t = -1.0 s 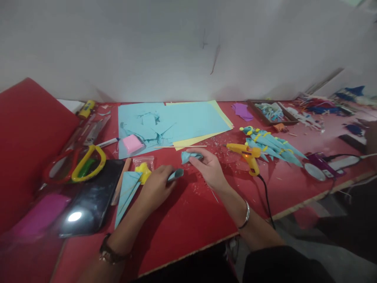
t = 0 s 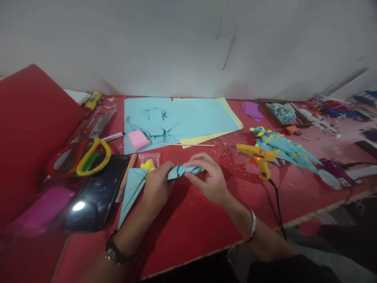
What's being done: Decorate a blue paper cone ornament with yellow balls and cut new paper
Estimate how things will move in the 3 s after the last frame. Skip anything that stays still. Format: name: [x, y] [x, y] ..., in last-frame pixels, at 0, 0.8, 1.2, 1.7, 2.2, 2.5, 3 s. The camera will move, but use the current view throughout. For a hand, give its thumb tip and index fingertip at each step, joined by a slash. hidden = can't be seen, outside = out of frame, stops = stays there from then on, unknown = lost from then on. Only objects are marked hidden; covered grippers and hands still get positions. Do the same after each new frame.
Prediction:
blue paper cone: [175, 173] [177, 174] [178, 175] [182, 180] [182, 178] [192, 164] [181, 175]
pleated blue paper insert: [191, 170] [189, 169] [187, 172] [183, 178] [183, 175] [194, 160] [184, 172]
left hand: [177, 174]/[174, 179] [179, 177]/[179, 177] [179, 178]/[181, 176] [189, 185]/[190, 182] [189, 185]/[189, 183] [189, 185]/[188, 180] [181, 180]/[183, 171]
right hand: [186, 173]/[184, 168] [187, 175]/[181, 161] [185, 178]/[178, 163] [177, 189]/[173, 167] [178, 189]/[176, 173] [185, 176]/[184, 171] [185, 175]/[179, 166]

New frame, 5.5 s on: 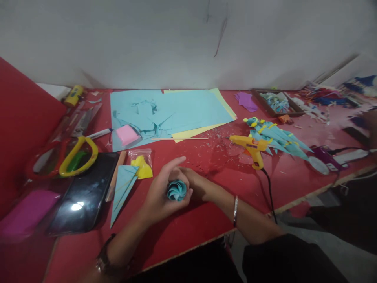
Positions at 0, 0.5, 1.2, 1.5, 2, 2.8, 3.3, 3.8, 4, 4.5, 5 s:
blue paper cone: [177, 191] [178, 179] [165, 177] [155, 170] [152, 169] [153, 170] [131, 165] [125, 168] [120, 177] [120, 174] [164, 141]
pleated blue paper insert: [176, 190] [177, 178] [163, 174] [149, 165] [147, 165] [152, 167] hidden hidden hidden hidden hidden
left hand: [190, 187]/[188, 157] [186, 181]/[186, 166] [179, 178]/[175, 170] [170, 172]/[168, 168] [168, 171]/[165, 164] [178, 171]/[177, 184] [169, 168]/[171, 184] [166, 169]/[167, 184] [164, 172]/[168, 188] [156, 169]/[165, 174] [142, 166]/[133, 159]

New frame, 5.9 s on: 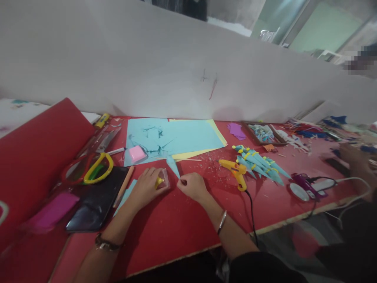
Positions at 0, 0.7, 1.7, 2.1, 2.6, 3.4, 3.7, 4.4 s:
small plastic bag of yellow clay: [161, 182] [161, 183] [166, 194] [167, 192] [156, 180] [161, 185] stops
yellow clay ball: hidden hidden hidden hidden [179, 171] [174, 180] [173, 181] [170, 183]
left hand: [166, 185]/[164, 171] [168, 189]/[167, 173] [166, 195]/[172, 179] [171, 195]/[170, 178] [162, 183]/[156, 168] [166, 187]/[162, 172] stops
right hand: [180, 181]/[183, 187] [167, 185]/[162, 181] [165, 196]/[164, 199] [168, 189]/[170, 193] [179, 172]/[179, 174] [171, 183]/[168, 179] [169, 185]/[168, 184] [170, 186]/[168, 180]

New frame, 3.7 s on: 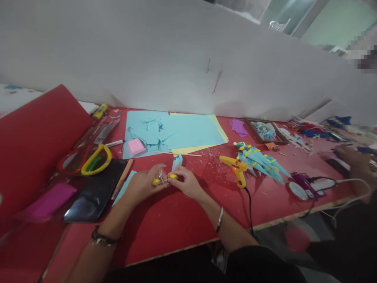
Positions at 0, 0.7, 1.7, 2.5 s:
small plastic bag of yellow clay: [160, 179] [159, 179] [157, 176] [139, 177]
yellow clay ball: [173, 176] [169, 177] [173, 176] [156, 169]
left hand: [166, 181]/[163, 167] [166, 181]/[162, 167] [163, 177]/[158, 164] [160, 171]/[166, 163]
right hand: [168, 179]/[167, 178] [169, 180]/[167, 174] [172, 179]/[176, 172] [173, 179]/[167, 175]

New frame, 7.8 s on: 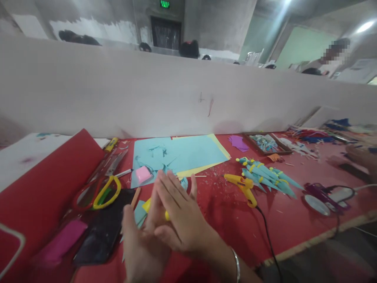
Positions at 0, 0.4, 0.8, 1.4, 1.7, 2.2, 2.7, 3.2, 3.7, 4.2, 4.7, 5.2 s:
blue paper cone: [184, 185] [184, 185] [184, 191] [183, 196] [181, 203] [182, 205] [180, 207] [181, 206] [178, 200] [177, 202] [176, 201] [175, 208]
yellow clay ball: [167, 215] [169, 229] [193, 197] [203, 187] [194, 193] [194, 194] [191, 198] [192, 196] [186, 189] [185, 189] [182, 189] [180, 189]
left hand: [131, 200]/[163, 177] [129, 192]/[153, 172] unknown
right hand: [146, 243]/[152, 189] [169, 231]/[160, 213] [189, 198]/[186, 190] [200, 188]/[198, 181] [194, 193]/[190, 187] [194, 193]/[190, 186] [191, 195]/[186, 188] [199, 190]/[188, 181] [193, 193]/[185, 181] [187, 198]/[182, 182] [186, 200]/[183, 184] [180, 208]/[176, 201]

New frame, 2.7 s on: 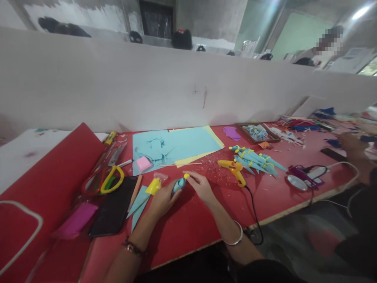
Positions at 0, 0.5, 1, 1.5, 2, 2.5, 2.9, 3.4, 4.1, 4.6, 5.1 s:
blue paper cone: [178, 186] [179, 185] [175, 180] [174, 182] [173, 181] [173, 184] [172, 181] [174, 181] [167, 188] stops
small plastic bag of yellow clay: [155, 185] [155, 185] [155, 185] [155, 185] [155, 185] [155, 185] [155, 185] [155, 185] [158, 180] [160, 189] [163, 192]
yellow clay ball: [186, 176] [187, 174] [182, 169] [181, 170] [178, 170] [176, 170] [164, 176] [167, 172] [172, 172] stops
left hand: [180, 189]/[180, 181] [180, 189]/[182, 183] [178, 186]/[181, 182] [179, 189]/[181, 180] [181, 190]/[182, 188] [180, 187]/[179, 205] [183, 193]/[185, 201] [175, 190]/[178, 195] [158, 184]/[160, 169] [165, 193]/[165, 174] [162, 194]/[168, 175]
right hand: [187, 177]/[183, 172] [194, 172]/[184, 166] [189, 175]/[182, 166] [184, 179]/[179, 167] [183, 182]/[179, 169] [178, 188]/[174, 184] [178, 186]/[176, 184] [182, 184]/[181, 184] [179, 186]/[175, 188] [164, 188]/[160, 190] [163, 194]/[162, 197]

